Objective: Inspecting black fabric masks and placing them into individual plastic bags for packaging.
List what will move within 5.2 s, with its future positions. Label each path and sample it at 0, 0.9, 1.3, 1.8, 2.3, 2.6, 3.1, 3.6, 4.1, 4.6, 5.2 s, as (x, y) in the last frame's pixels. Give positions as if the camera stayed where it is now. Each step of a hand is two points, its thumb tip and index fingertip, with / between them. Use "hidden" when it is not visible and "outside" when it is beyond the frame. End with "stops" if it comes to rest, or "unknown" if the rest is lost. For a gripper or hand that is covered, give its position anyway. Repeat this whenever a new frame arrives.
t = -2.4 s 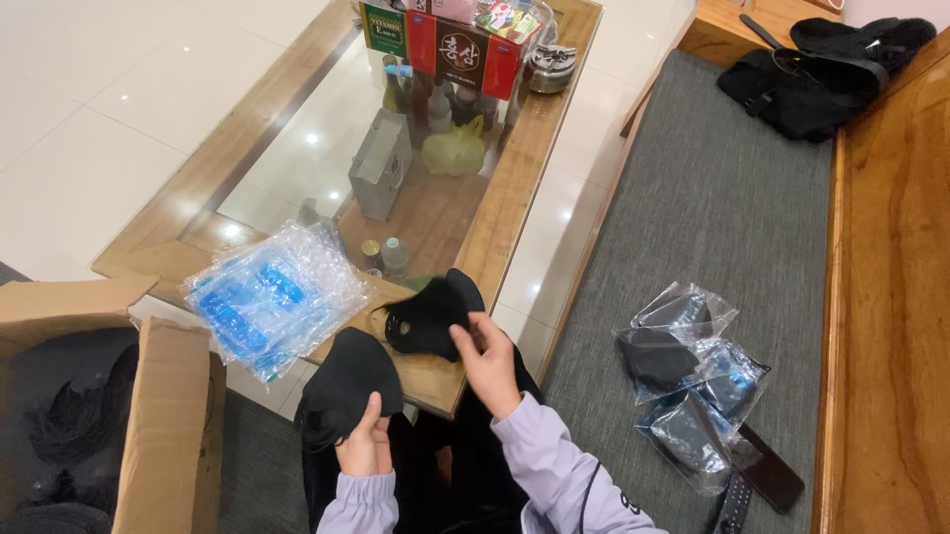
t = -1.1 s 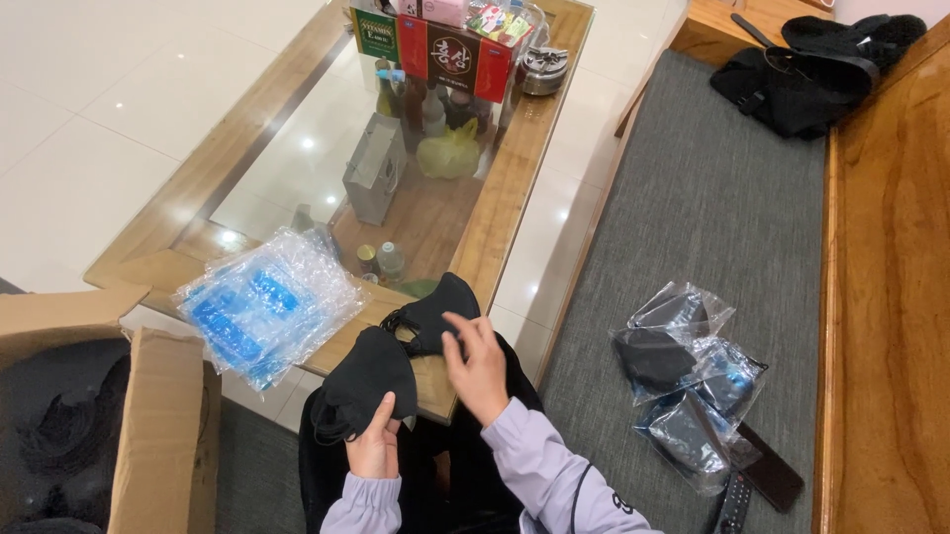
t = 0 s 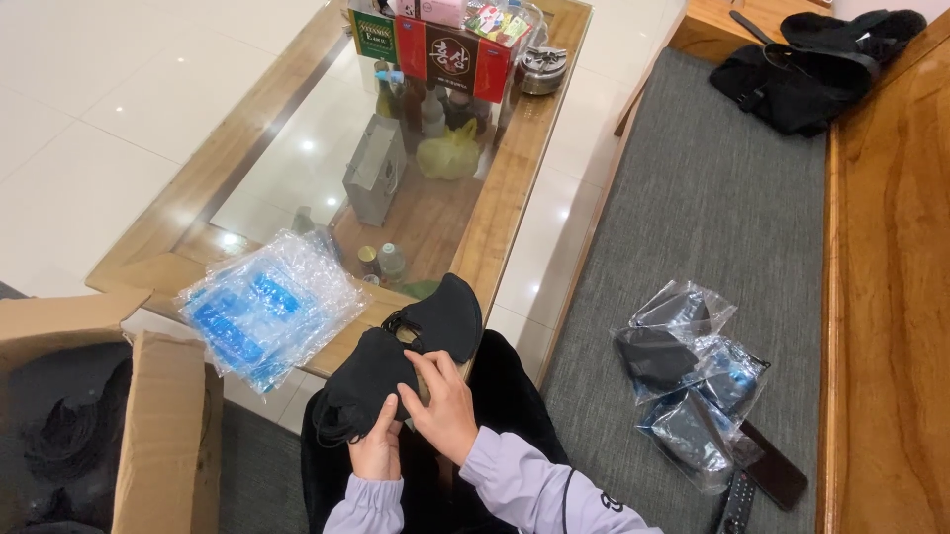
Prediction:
stack of black fabric masks: (367, 384) (358, 397) (361, 390) (362, 388) (359, 387) (368, 386) (374, 396) (365, 397) (367, 406) (353, 395) (367, 392)
black fabric mask: hidden (375, 370) (434, 318) (436, 317) (436, 316) (446, 312) (446, 312) (446, 312) (446, 312) hidden hidden
black fabric mask: hidden hidden hidden hidden hidden hidden hidden (380, 377) (393, 351) (434, 318) (436, 316)
left hand: (394, 398)/(373, 379) (393, 400)/(373, 380) (385, 404)/(366, 386) (385, 404)/(361, 384) (381, 401)/(362, 383) (390, 400)/(366, 382) (411, 404)/(384, 380) (399, 399)/(378, 381) (393, 404)/(375, 386) (376, 407)/(354, 392) (387, 403)/(363, 387)
right hand: (402, 385)/(407, 353) (413, 370)/(414, 368) (462, 324)/(466, 317) (460, 326)/(469, 297) (459, 326)/(461, 306) (448, 328)/(445, 308) (406, 357)/(401, 333) (401, 388)/(407, 366) (420, 356)/(428, 359) (458, 327)/(466, 310) (461, 326)/(464, 306)

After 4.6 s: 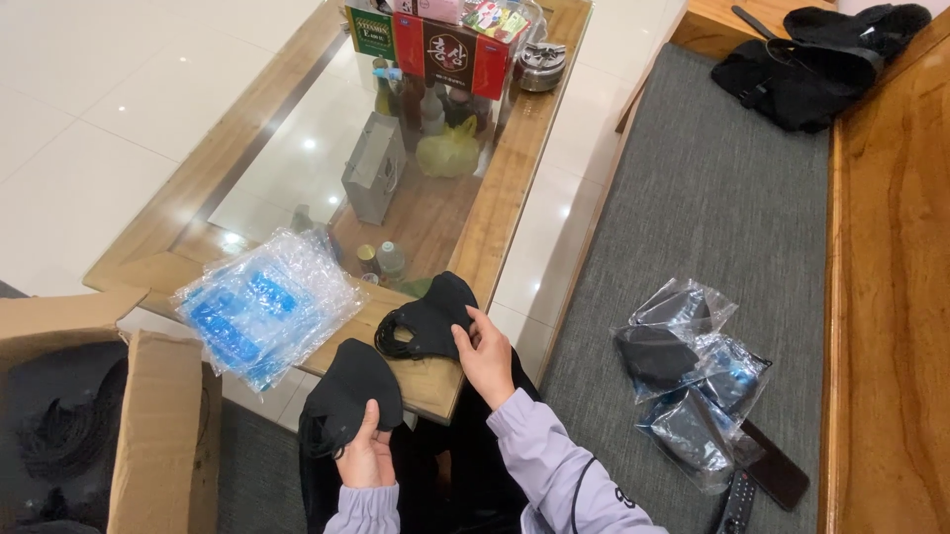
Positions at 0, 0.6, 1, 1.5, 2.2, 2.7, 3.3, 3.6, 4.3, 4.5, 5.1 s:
stack of black fabric masks: (350, 395) (364, 391) (363, 391) (371, 389) (369, 390) (364, 398) (363, 403) (356, 397) (364, 395) stops
black fabric mask: hidden hidden hidden hidden hidden (378, 380) (382, 370) (428, 322) (433, 315) (434, 315) (443, 314)
left hand: (374, 406)/(352, 391) (384, 403)/(360, 386) (382, 402)/(361, 387) (390, 401)/(371, 386) (394, 401)/(373, 382) (393, 401)/(374, 384) (384, 406)/(362, 390) (373, 409)/(352, 395) (383, 406)/(358, 393) stops
right hand: (456, 327)/(465, 309) (459, 325)/(462, 305) (458, 325)/(462, 305) (438, 338)/(437, 319) (406, 374)/(406, 344) (400, 381)/(409, 376) (415, 360)/(415, 358) (451, 322)/(457, 321) (456, 322)/(464, 297) stops

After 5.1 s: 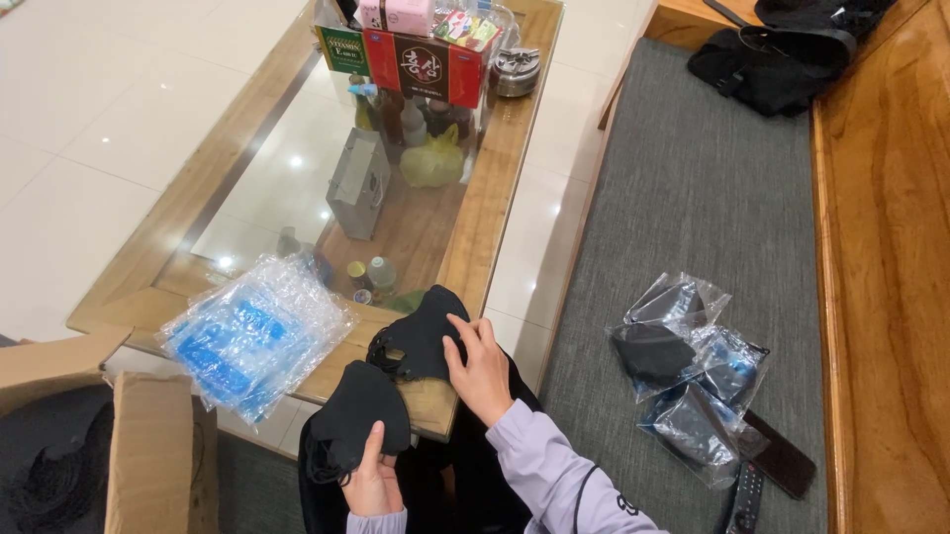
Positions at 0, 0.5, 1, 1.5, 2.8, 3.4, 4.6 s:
black fabric mask: hidden hidden hidden hidden (372, 399) (422, 335) (423, 332)
right hand: (447, 339)/(450, 316) (391, 408)/(393, 367) (395, 403)/(398, 366) (392, 395)/(391, 358) (396, 410)/(396, 397) (444, 345)/(451, 334) (443, 343)/(446, 320)

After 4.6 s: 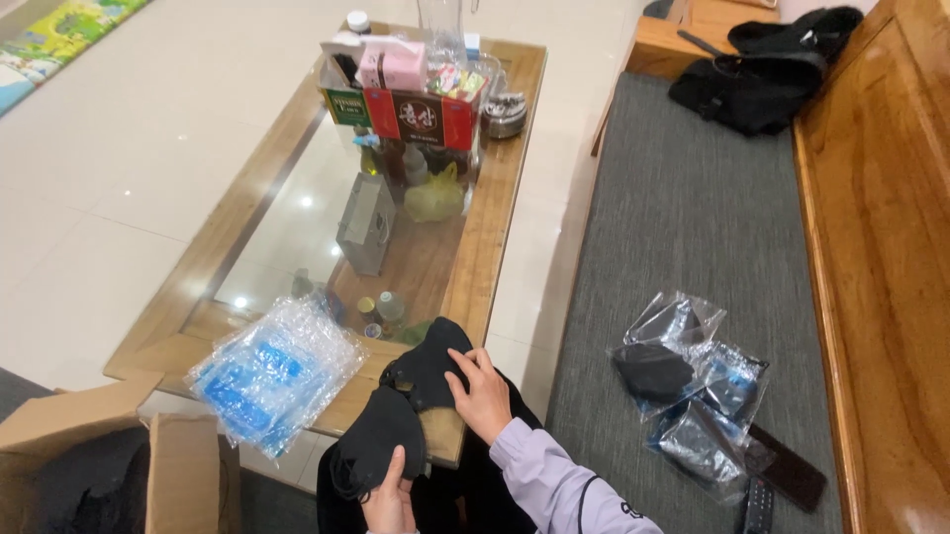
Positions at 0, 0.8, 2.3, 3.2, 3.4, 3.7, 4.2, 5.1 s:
stack of black fabric masks: (378, 441) (378, 440) (365, 442) (356, 436) (359, 436) (363, 434) stops
black fabric mask: hidden hidden (385, 406) (428, 367) stops
left hand: (397, 448)/(367, 440) (398, 448)/(373, 439) (388, 440)/(365, 425) (376, 442)/(352, 438) (379, 443)/(350, 435) (382, 442)/(355, 433) stops
right hand: (447, 372)/(450, 350) (449, 368)/(450, 348) (417, 400)/(421, 401) (453, 367)/(462, 346) (453, 367)/(461, 339) (454, 367)/(457, 344) stops

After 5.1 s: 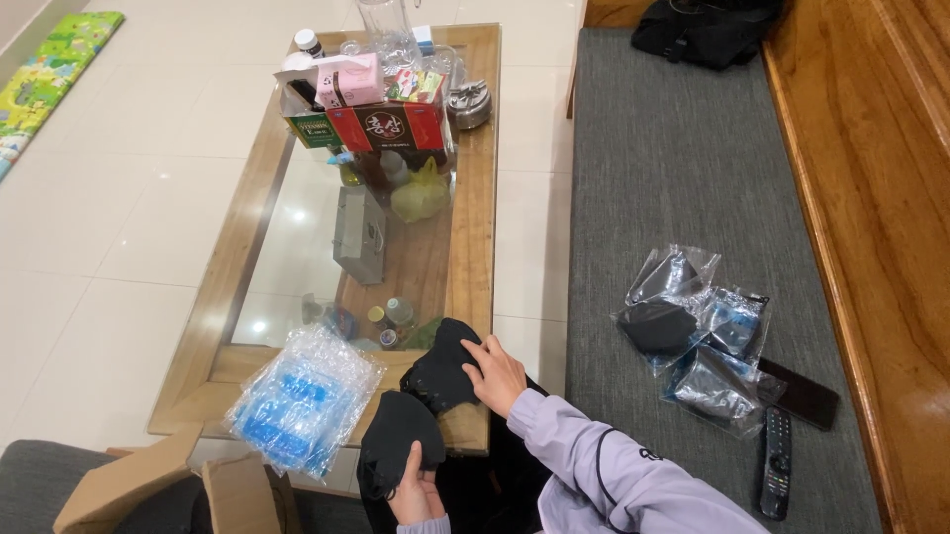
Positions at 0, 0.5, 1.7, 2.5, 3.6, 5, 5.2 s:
black fabric mask: hidden hidden (406, 414) (439, 366) (441, 364) (446, 351) (446, 351)
left hand: (417, 443)/(390, 440) (419, 439)/(394, 433) (425, 434)/(408, 426) (407, 445)/(385, 449) (418, 439)/(397, 438) (431, 432)/(414, 426) (426, 434)/(410, 427)
right hand: (465, 362)/(464, 341) (437, 392)/(437, 365) (430, 414)/(432, 408) (460, 356)/(468, 344) (460, 359)/(462, 337) (424, 399)/(414, 377) (424, 407)/(421, 390)

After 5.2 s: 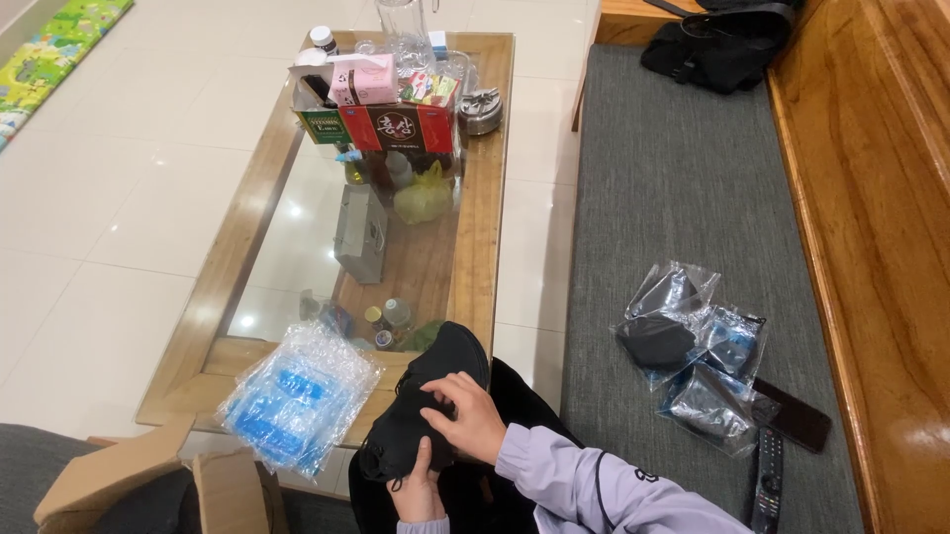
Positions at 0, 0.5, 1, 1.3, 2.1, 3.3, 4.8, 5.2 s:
stack of black fabric masks: (402, 438) (399, 444) (376, 448) (384, 442) (394, 438) (406, 433) (407, 437) (393, 446)
black fabric mask: hidden (402, 420) (439, 371) (440, 370) (441, 368) (450, 356) stops
left hand: (425, 439)/(408, 431) (428, 443)/(416, 432) (397, 450)/(391, 461) (406, 447)/(398, 451) (415, 446)/(403, 443) (431, 441)/(409, 427) (437, 438)/(416, 424) (418, 438)/(407, 430)
right hand: (425, 410)/(423, 394) (430, 412)/(427, 404) (457, 369)/(462, 362) (459, 369)/(464, 348) (462, 369)/(462, 346) (426, 407)/(420, 377) (417, 409)/(408, 392) (421, 429)/(422, 422)

